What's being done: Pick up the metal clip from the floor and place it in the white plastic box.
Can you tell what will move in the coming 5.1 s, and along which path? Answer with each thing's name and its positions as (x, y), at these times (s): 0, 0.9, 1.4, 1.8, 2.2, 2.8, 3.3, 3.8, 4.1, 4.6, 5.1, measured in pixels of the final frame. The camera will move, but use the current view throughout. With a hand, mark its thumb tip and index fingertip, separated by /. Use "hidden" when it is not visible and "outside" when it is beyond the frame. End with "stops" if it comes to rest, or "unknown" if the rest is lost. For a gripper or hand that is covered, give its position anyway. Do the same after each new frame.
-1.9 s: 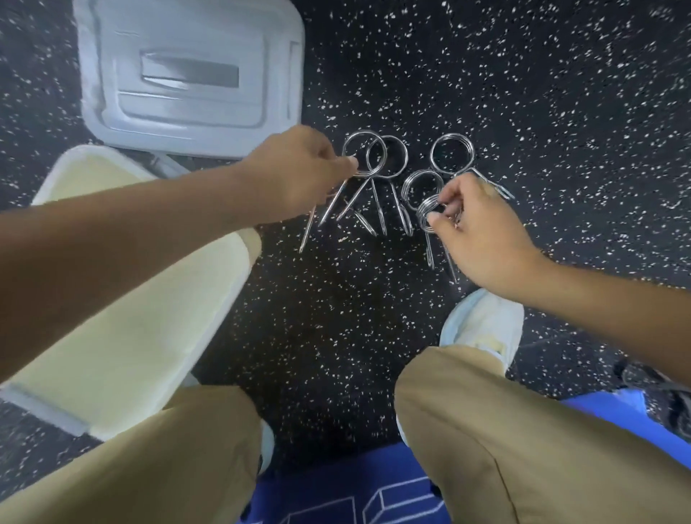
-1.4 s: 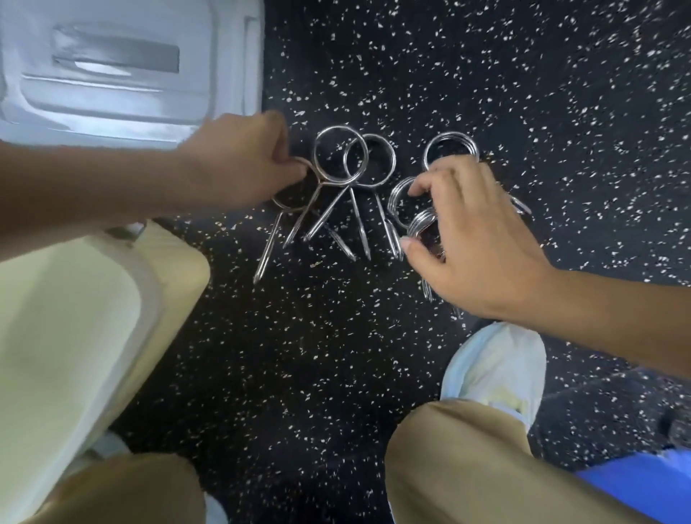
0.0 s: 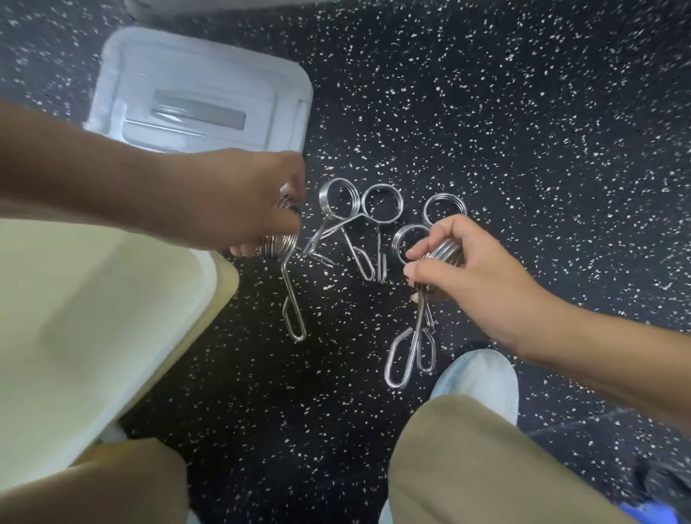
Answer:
metal spring clip: (283, 257) hidden outside (40, 357) (85, 340) (74, 349) stops
metal spring clip: (429, 283) (250, 230) (143, 240) (103, 250) (97, 283) (93, 291) (151, 282) (148, 281) (155, 280) stops
left hand: (301, 221)/(304, 208) outside/(25, 209) outside (68, 289)/(71, 297) (78, 331)/(75, 326) (59, 336)/(54, 329) outside outside outside (89, 233)/(100, 228) (280, 181)/(267, 174)
right hand: (402, 265)/(416, 249) (249, 186)/(231, 159) (105, 135)/(103, 180) (37, 160)/(90, 216) (43, 210)/(66, 252) (48, 249)/(66, 257) (146, 257)/(130, 247) (156, 253)/(131, 240) (83, 252)/(77, 235) (215, 182)/(195, 177) (375, 198)/(363, 192)

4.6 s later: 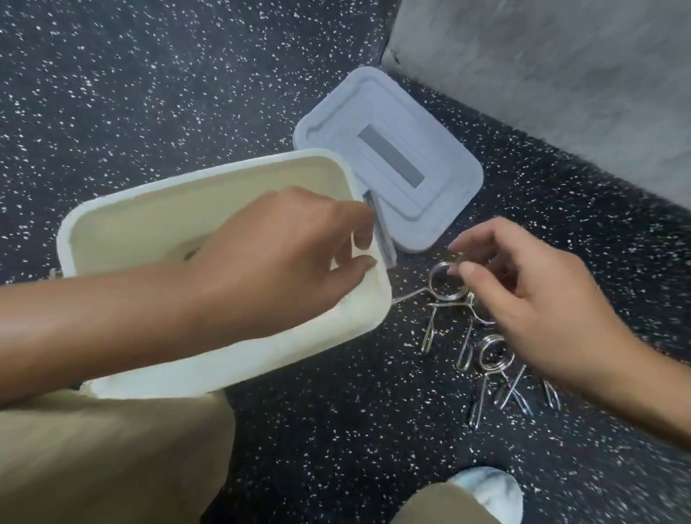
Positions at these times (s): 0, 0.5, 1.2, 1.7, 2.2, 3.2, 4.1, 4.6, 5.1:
metal spring clip: (443, 299) (443, 299) (439, 296) (436, 301) (456, 297) (291, 249) (219, 284) (219, 281) (215, 271)
metal spring clip: (476, 316) (476, 316) (475, 319) (498, 348) (520, 334) (422, 272) (325, 257) (316, 258) (282, 256)
left hand: (375, 256)/(367, 249) (471, 271)/(452, 253) (440, 269)/(433, 261) (448, 274)/(438, 270) (463, 278)/(452, 285) (315, 213)/(300, 228) (226, 262)/(205, 255) (234, 258)/(206, 251) (201, 256)/(159, 265)
right hand: (462, 264)/(449, 252) (509, 312)/(500, 301) (473, 312)/(472, 301) (497, 337)/(486, 334) (540, 345)/(502, 333) (412, 287)/(437, 270) (323, 223)/(357, 218) (330, 228)/(324, 222) (290, 225)/(297, 224)

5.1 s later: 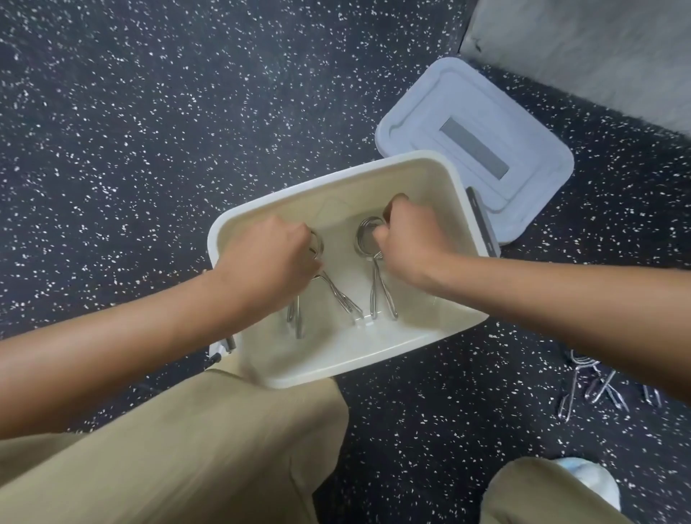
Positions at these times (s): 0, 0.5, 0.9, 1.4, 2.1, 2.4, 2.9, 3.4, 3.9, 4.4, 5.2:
metal spring clip: (583, 365) (583, 365) (583, 365) (583, 365) (583, 365) (583, 365) (583, 365) (586, 371) (617, 366) outside (483, 281)
metal spring clip: (642, 351) (642, 351) (642, 351) (642, 351) (642, 351) (642, 351) (642, 351) (632, 356) (647, 353) (658, 313) (599, 304)
left hand: (312, 254)/(287, 264) (323, 267)/(290, 268) (340, 258)/(302, 260) (453, 258)/(413, 258) (622, 371)/(568, 354) (658, 380)/(617, 363) (600, 342)/(587, 340) (605, 350)/(580, 347) (683, 355)/(649, 360) outside (508, 218)/(487, 237)
right hand: (386, 223)/(390, 222) (395, 229)/(391, 213) (399, 228)/(397, 217) (510, 262)/(471, 258) outside/(679, 360) outside/(668, 356) (657, 358)/(638, 331) (635, 357)/(627, 348) (649, 351)/(638, 344) (657, 313)/(645, 301) (591, 306)/(584, 293)

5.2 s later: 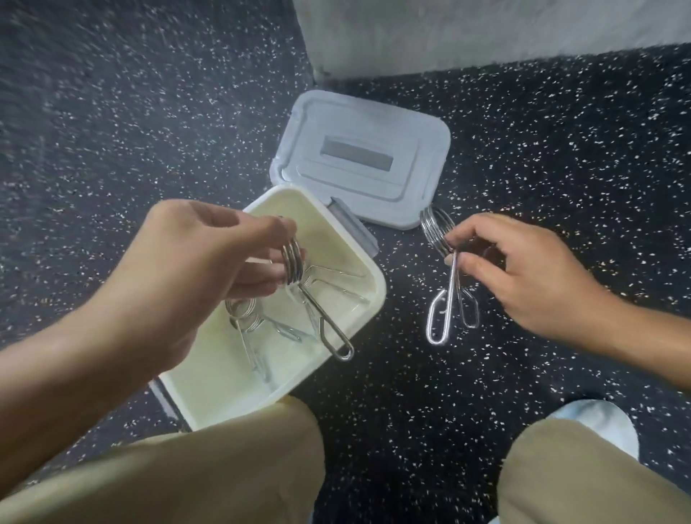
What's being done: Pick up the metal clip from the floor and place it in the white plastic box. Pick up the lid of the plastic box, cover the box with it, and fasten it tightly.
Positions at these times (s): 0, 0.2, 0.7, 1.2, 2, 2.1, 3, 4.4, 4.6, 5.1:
metal spring clip: (299, 285) (274, 299) (258, 326) (277, 331) (245, 324) (243, 324) (216, 322) stops
metal spring clip: (452, 255) (433, 254) (414, 256) (404, 251) (391, 248) (387, 247) (275, 273) (299, 271) stops
left hand: (296, 226)/(290, 247) (273, 252)/(270, 268) (253, 277)/(266, 292) (276, 343)/(279, 320) (237, 298)/(236, 302) (236, 296)/(232, 303) (209, 293)/(205, 294) (224, 284)/(228, 285) (224, 282)/(228, 284) (230, 280)/(224, 290)
right hand: (456, 258)/(442, 249) (437, 258)/(423, 249) (416, 257)/(405, 250) (405, 256)/(396, 248) (392, 250)/(383, 244) (389, 250)/(380, 242) (303, 271)/(291, 274) (316, 145)/(324, 136) (345, 156)/(358, 141) (358, 152)/(372, 127)

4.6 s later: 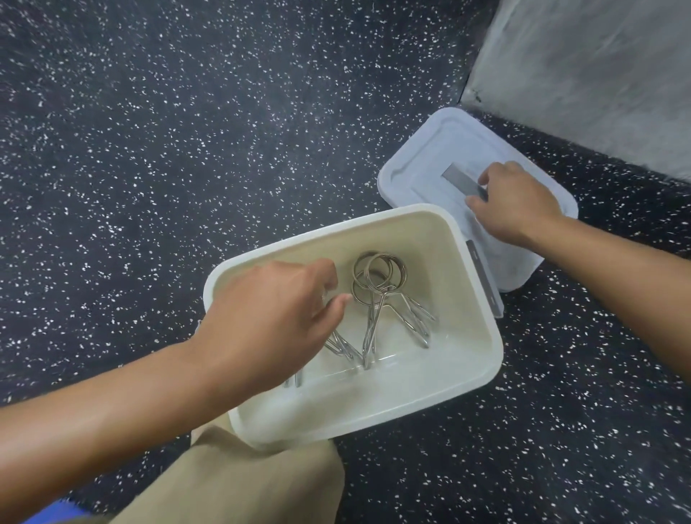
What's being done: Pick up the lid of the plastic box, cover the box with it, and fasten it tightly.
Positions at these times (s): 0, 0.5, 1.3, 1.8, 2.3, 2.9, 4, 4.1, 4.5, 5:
pale gray plastic lid with handle: (475, 192) (483, 196) (522, 184) (400, 283) (351, 312) (350, 320) (351, 317) (354, 313) (361, 316) (364, 310)
left hand: (350, 292)/(337, 288) (355, 293)/(334, 296) (347, 305)/(320, 304) (235, 309)/(208, 322) (224, 327)/(193, 304) (242, 348)/(206, 334) (363, 375)/(339, 330) (375, 379)/(350, 328) (376, 378)/(350, 329) (373, 371)/(353, 325)
right hand: (472, 193)/(487, 182) (485, 195)/(507, 176) (538, 179)/(569, 165) (388, 278)/(412, 262) (336, 315)/(350, 296) (361, 329)/(366, 318) (445, 289)/(460, 287) (447, 289)/(466, 288) (448, 285)/(490, 291) (449, 283)/(501, 281)

